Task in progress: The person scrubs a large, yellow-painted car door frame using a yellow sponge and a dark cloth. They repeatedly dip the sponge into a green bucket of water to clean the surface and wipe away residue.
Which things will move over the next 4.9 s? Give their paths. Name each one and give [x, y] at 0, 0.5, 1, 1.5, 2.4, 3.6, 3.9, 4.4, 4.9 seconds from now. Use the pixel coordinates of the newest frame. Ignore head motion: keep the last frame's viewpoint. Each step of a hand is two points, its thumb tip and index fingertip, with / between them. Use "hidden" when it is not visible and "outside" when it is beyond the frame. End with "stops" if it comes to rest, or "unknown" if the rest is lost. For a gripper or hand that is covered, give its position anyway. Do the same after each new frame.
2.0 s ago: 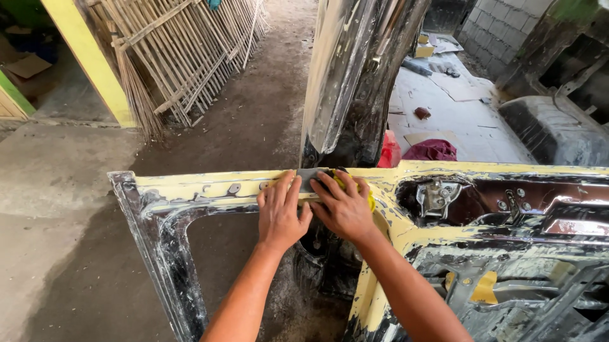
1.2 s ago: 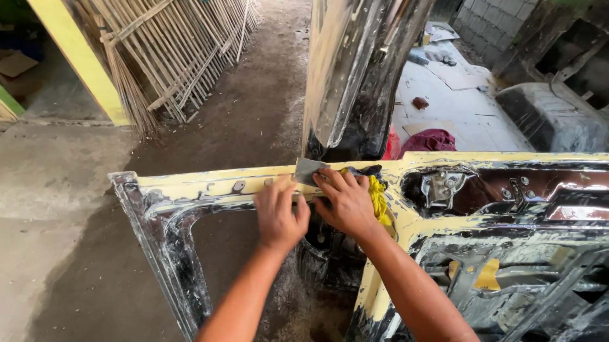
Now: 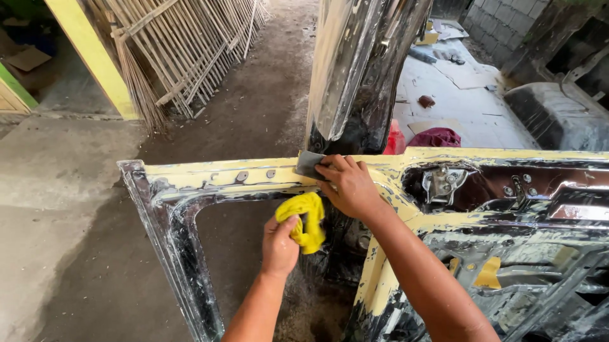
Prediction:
yellow sponge cloth with dark rag: [304, 219] [286, 161] stops
dark gray sandpaper piece: [310, 164] [338, 173] [361, 165] [360, 166] [353, 161] [331, 160] [322, 159] [314, 162] [354, 161]
left hand: [293, 218]/[297, 210] [294, 173]/[284, 160] [291, 160]/[284, 143] [288, 159]/[279, 144] stops
right hand: [320, 185]/[319, 168] [341, 197]/[349, 175] [346, 193]/[358, 168] [334, 193]/[357, 168] [322, 199]/[351, 164] [310, 201]/[324, 164] [298, 202]/[319, 161] [301, 208]/[313, 168] [325, 201]/[342, 168]

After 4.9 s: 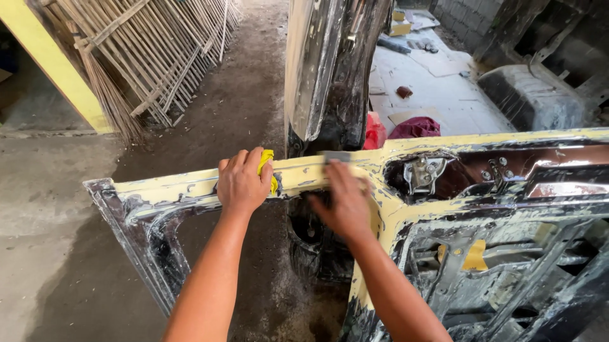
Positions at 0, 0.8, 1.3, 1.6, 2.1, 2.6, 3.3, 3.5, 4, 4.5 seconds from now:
yellow sponge cloth with dark rag: [267, 165] [265, 164] [266, 165] [257, 163] stops
dark gray sandpaper piece: [336, 159] [287, 174] [298, 173] [293, 175] [278, 175] [273, 199] [344, 189] [342, 187] hidden hidden
left hand: [268, 161]/[260, 150] [267, 161]/[259, 151] [266, 161]/[259, 148] [257, 160]/[251, 149] [254, 160]/[247, 148] stops
right hand: [311, 202]/[325, 167] [278, 220]/[283, 178] [289, 210]/[287, 184] [301, 194]/[292, 175] [285, 193]/[277, 179] [285, 214]/[271, 200] [330, 211]/[338, 188] [337, 199]/[339, 186] [305, 205]/[307, 186] [309, 207]/[317, 186]

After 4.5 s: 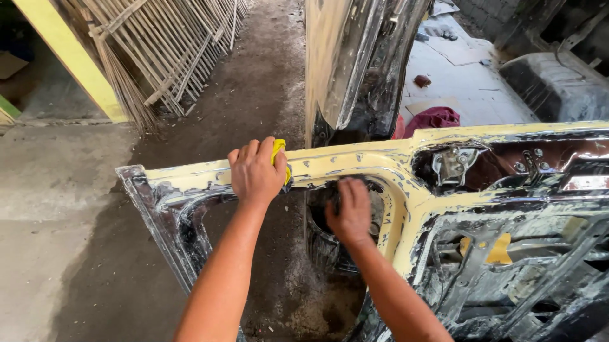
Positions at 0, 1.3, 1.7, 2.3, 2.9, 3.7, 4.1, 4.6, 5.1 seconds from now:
yellow sponge cloth with dark rag: [280, 155] [295, 154] [295, 158] stops
dark gray sandpaper piece: hidden [318, 187] [320, 183] hidden hidden [356, 182] [344, 183] [330, 183] [343, 183]
left hand: [281, 153]/[273, 142] [295, 163]/[292, 147] [305, 166]/[291, 154] stops
right hand: [332, 200]/[341, 179] [312, 209]/[312, 187] [304, 207]/[319, 182] [288, 216]/[290, 194] [298, 214]/[304, 191] [341, 200]/[354, 179] [337, 205]/[339, 183] [317, 208]/[330, 182] [273, 226]/[274, 196]

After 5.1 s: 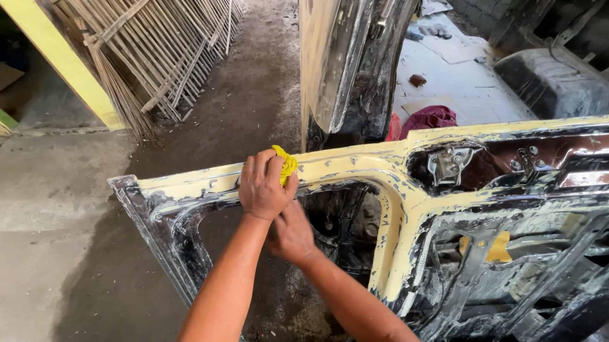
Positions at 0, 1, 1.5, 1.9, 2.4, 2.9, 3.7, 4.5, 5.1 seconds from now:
yellow sponge cloth with dark rag: [286, 164] [285, 166] [286, 166] [285, 165] [284, 164] [283, 166] [281, 165] [283, 167] [377, 167]
dark gray sandpaper piece: [337, 186] [366, 184] [360, 168] [360, 174] [358, 171] [361, 168] [367, 164] [306, 169] [405, 181]
left hand: [293, 171]/[282, 160] [292, 173]/[280, 162] [293, 173]/[280, 162] [292, 173]/[280, 160] [292, 173]/[279, 161] [289, 172]/[277, 161] [288, 173]/[276, 162] [289, 175]/[276, 163] [374, 180]/[376, 155]
right hand: [268, 233]/[267, 202] [361, 184]/[367, 170] [352, 182]/[355, 165] [353, 186]/[358, 179] [344, 188]/[350, 180] [324, 191]/[335, 173] [340, 186]/[362, 161] [301, 197]/[307, 166] [390, 175]/[394, 172]

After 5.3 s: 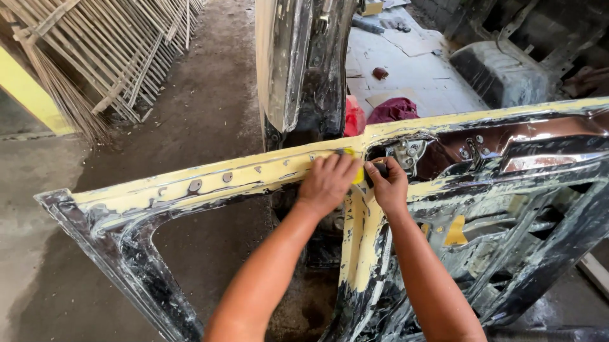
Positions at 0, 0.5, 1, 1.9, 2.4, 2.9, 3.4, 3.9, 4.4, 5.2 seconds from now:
yellow sponge cloth with dark rag: [354, 166] [283, 175] [346, 173] [340, 159] [339, 158] [339, 157] [340, 159] [340, 158] [340, 160] [348, 166]
dark gray sandpaper piece: [380, 169] [361, 168] [357, 191] [358, 193] [366, 208] [422, 188] [372, 206] [412, 196] [397, 194] [411, 197]
left hand: [343, 172]/[352, 158] [289, 177]/[279, 165] [346, 175]/[338, 162] [345, 160]/[336, 147] [344, 159]/[335, 146] [344, 161]/[335, 147] [343, 160]/[335, 146] [344, 160]/[335, 146] [344, 161]/[335, 147] [355, 176]/[347, 168]
right hand: [368, 165]/[370, 165] [348, 168]/[365, 158] [336, 227]/[348, 197] [347, 230]/[350, 203] [357, 236]/[363, 212] [381, 213]/[400, 191] [363, 231]/[370, 205] [382, 219]/[391, 202] [373, 228]/[384, 203] [387, 224]/[407, 198]

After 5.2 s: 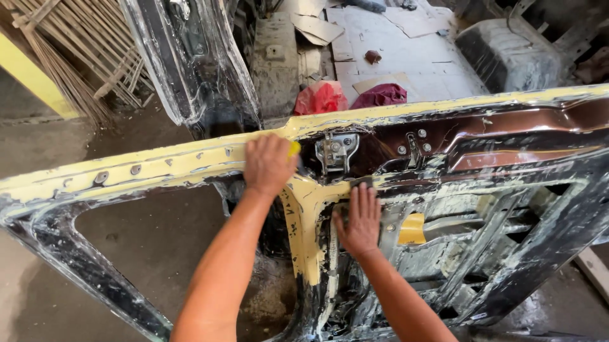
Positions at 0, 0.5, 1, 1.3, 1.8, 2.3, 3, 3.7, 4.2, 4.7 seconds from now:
yellow sponge cloth with dark rag: [292, 149] [280, 143] [301, 159] [302, 158] [307, 164] [365, 193] outside outside outside outside
dark gray sandpaper piece: [362, 184] [343, 177] [319, 190] [339, 180] [334, 184] [387, 195] outside outside outside hidden
left hand: [300, 160]/[291, 152] [283, 150]/[273, 144] [303, 163]/[295, 155] [303, 165]/[296, 155] [307, 169]/[300, 158] [373, 185]/[368, 178] outside outside outside outside
right hand: [335, 211]/[358, 185] [321, 212]/[334, 184] [310, 220]/[318, 191] [334, 203]/[334, 185] [334, 192]/[338, 172] [376, 202]/[387, 184] outside outside outside outside

